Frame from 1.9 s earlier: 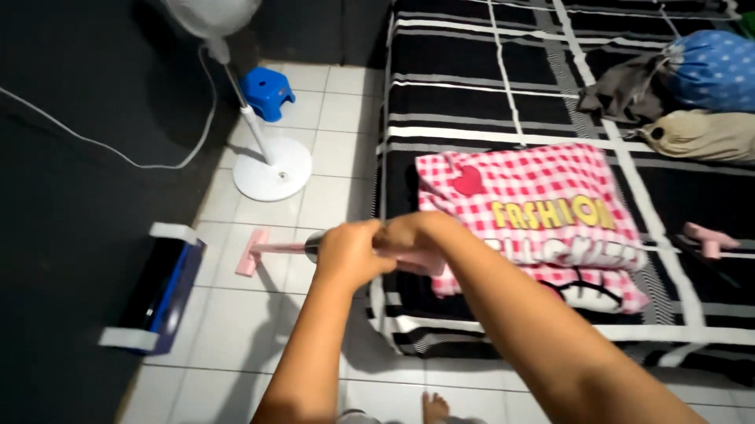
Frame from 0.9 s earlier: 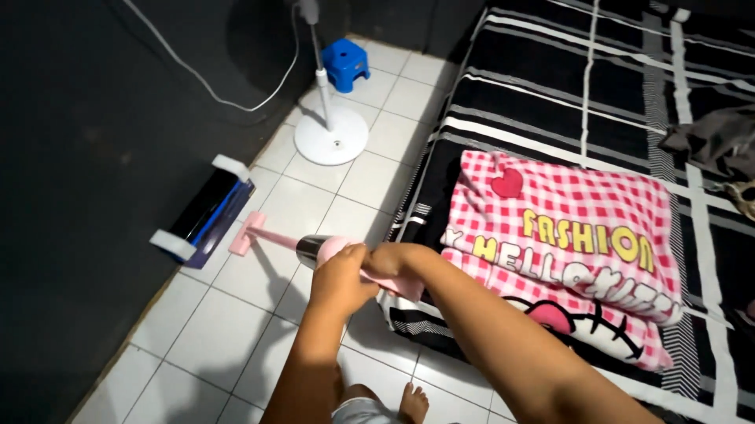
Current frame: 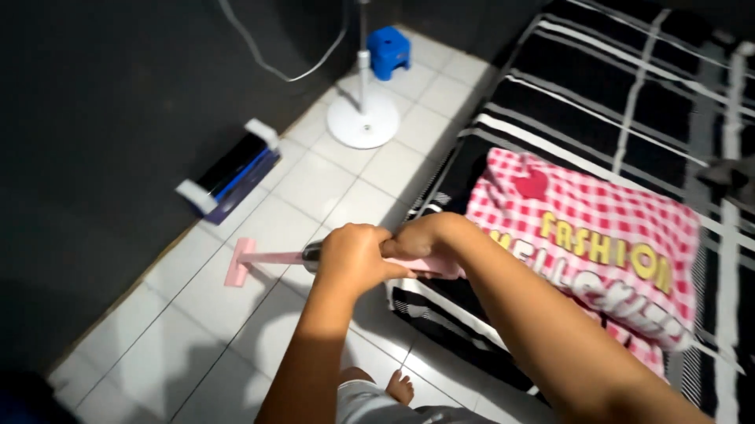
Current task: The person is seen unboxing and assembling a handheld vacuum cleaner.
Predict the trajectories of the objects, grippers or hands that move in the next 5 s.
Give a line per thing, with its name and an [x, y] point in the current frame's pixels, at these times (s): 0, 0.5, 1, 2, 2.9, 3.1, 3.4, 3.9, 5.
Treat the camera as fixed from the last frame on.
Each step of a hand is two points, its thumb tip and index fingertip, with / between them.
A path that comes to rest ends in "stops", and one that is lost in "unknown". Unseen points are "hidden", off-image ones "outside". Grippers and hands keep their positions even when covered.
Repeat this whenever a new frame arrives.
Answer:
pink handheld stick vacuum cleaner: [324, 257] [243, 324] [238, 370] outside outside outside outside outside outside
left hand: [409, 277]/[384, 254] [317, 361]/[302, 330] outside/[294, 381] outside outside outside outside outside outside
right hand: [380, 256]/[393, 271] [287, 328]/[311, 344] [278, 391]/[297, 396] outside outside outside outside outside outside

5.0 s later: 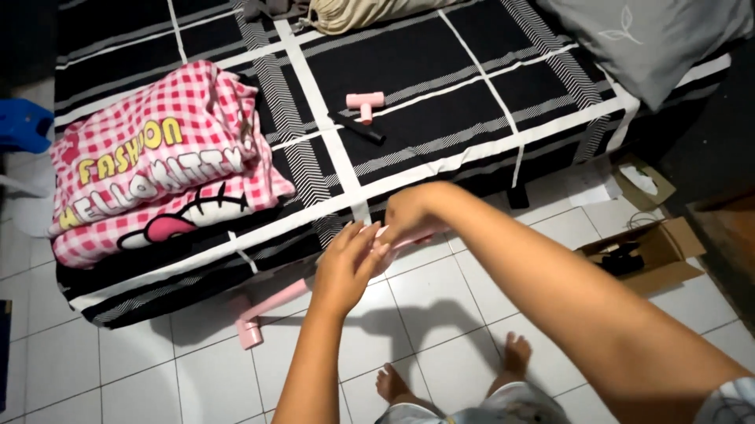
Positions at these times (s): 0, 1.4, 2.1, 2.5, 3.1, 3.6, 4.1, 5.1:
pink handheld stick vacuum cleaner: [334, 272] [667, 198] [438, 331] [311, 417] outside outside outside outside
left hand: [382, 250]/[375, 227] outside/[747, 140] [473, 299]/[452, 278] [356, 383]/[336, 362] outside outside outside outside
right hand: [379, 256]/[417, 246] [742, 164]/[731, 167] [489, 310]/[507, 293] [364, 393]/[386, 369] outside outside outside outside

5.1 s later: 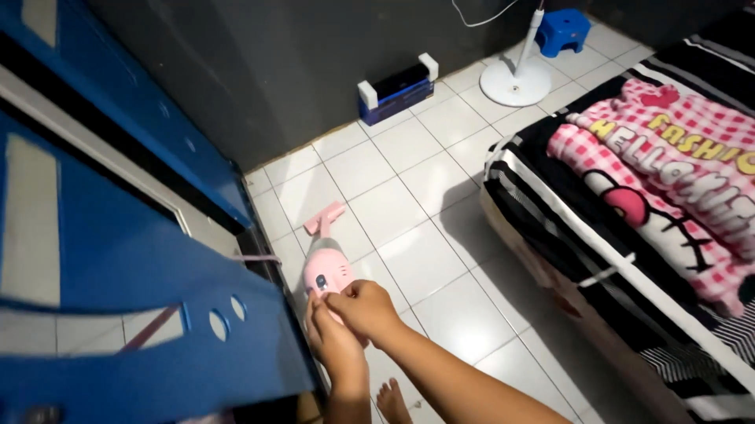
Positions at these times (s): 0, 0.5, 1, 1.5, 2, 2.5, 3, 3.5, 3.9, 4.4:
pink handheld stick vacuum cleaner: [326, 258] [341, 272] [312, 194] [281, 152] [282, 155] [272, 154] [254, 154] [259, 168] [256, 171] [263, 177]
left hand: [318, 302]/[318, 288] [327, 324]/[325, 308] [314, 235]/[313, 228] [279, 185]/[282, 181] [287, 186]/[288, 183] [281, 186]/[279, 177] [271, 179]/[266, 170] [280, 201]/[280, 192] [278, 200]/[273, 194] [290, 197]/[282, 190]
right hand: [327, 298]/[346, 301] [337, 307]/[346, 320] [318, 220]/[326, 232] [286, 176]/[296, 186] [289, 179]/[297, 195] [285, 180]/[288, 196] [263, 169]/[273, 188] [270, 189]/[279, 209] [273, 190]/[283, 208] [275, 187]/[289, 205]

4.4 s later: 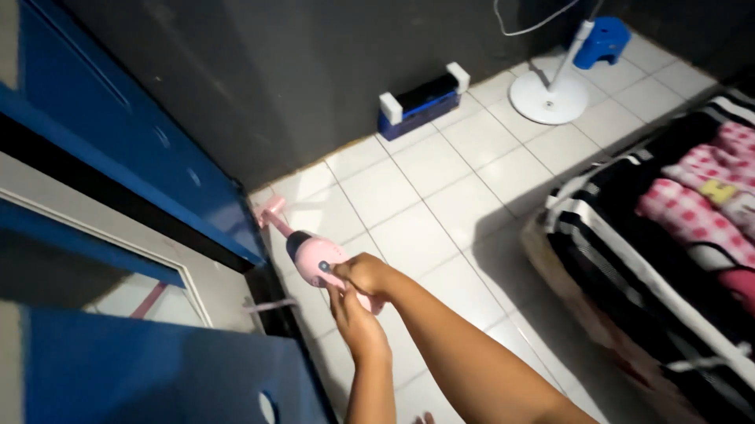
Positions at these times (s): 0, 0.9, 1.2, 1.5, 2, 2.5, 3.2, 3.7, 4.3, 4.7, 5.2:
pink handheld stick vacuum cleaner: [307, 250] outside outside outside outside outside outside outside outside outside outside
left hand: [347, 285]/[330, 266] outside outside outside outside outside unknown
right hand: [323, 264]/[335, 279] outside/[481, 423] outside outside outside outside outside outside outside outside outside

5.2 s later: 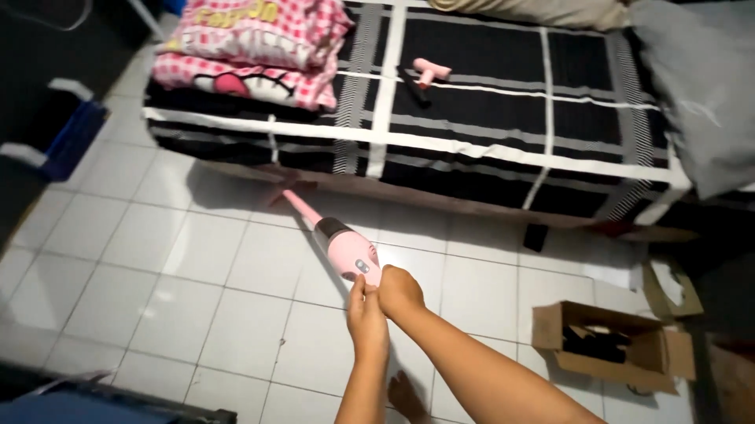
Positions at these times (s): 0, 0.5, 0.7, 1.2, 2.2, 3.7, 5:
pink handheld stick vacuum cleaner: [337, 239] [433, 265] [478, 277] [577, 289] [734, 336] [615, 371] [704, 381]
left hand: [371, 287]/[364, 274] [477, 319]/[465, 302] [532, 336]/[514, 314] [637, 347]/[616, 325] outside outside outside
right hand: [378, 289]/[388, 286] [479, 314]/[482, 312] [528, 324]/[528, 323] [620, 337]/[618, 336] outside [694, 410]/[670, 385] [745, 308]/[743, 306]

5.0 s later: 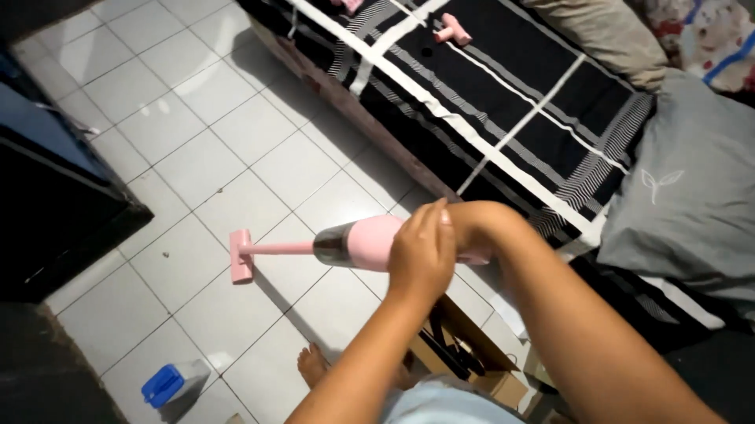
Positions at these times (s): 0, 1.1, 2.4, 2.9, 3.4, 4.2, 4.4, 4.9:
pink handheld stick vacuum cleaner: [350, 245] [140, 296] [376, 303] [314, 330] [381, 402] [387, 416] outside outside
left hand: [446, 216]/[446, 200] [190, 265]/[195, 248] [479, 306]/[479, 277] [364, 382]/[373, 353] outside outside outside outside
right hand: [445, 254]/[450, 258] [228, 292]/[236, 286] [445, 291]/[443, 296] [354, 370]/[368, 370] outside outside outside outside

